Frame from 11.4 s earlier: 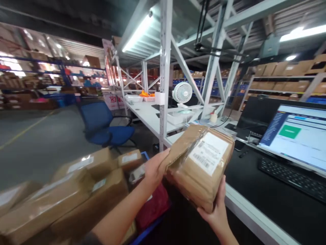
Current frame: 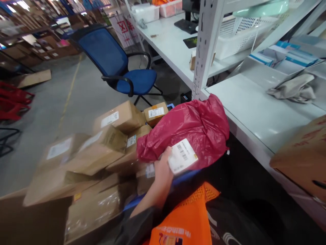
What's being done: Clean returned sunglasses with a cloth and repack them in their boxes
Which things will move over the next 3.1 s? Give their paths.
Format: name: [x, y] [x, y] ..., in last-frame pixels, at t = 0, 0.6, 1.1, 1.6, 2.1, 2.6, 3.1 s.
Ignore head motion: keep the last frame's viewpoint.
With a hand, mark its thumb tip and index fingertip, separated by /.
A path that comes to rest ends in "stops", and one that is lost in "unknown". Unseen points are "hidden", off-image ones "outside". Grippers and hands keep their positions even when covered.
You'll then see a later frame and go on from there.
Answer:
red plastic mailer bag: [186, 135] [196, 141] [197, 143] [198, 144] [203, 142] stops
left hand: [170, 147]/[170, 151] [183, 155]/[187, 158] [176, 165]/[191, 166] stops

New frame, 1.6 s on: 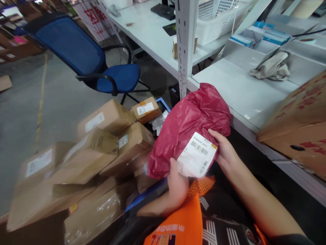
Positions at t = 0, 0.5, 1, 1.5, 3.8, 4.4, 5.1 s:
red plastic mailer bag: [191, 131] [194, 129] [193, 129] [192, 130] [194, 129] [191, 131] [126, 48]
right hand: [207, 130]/[206, 129] [211, 130]/[212, 127] [211, 129]/[210, 126] [211, 128]/[209, 125] [212, 127]/[211, 123] [207, 133]/[207, 126] unknown

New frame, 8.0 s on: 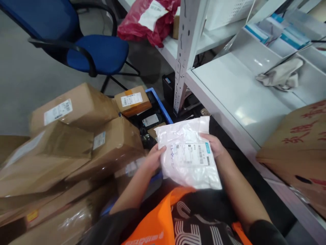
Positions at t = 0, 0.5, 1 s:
white plastic mailer bag: [188, 153] [189, 142] [200, 141]
left hand: [168, 147]/[169, 143] [174, 148]/[171, 144] [177, 155]/[175, 146]
right hand: [201, 133]/[196, 134] [192, 156]/[188, 151] [196, 155]/[199, 147]

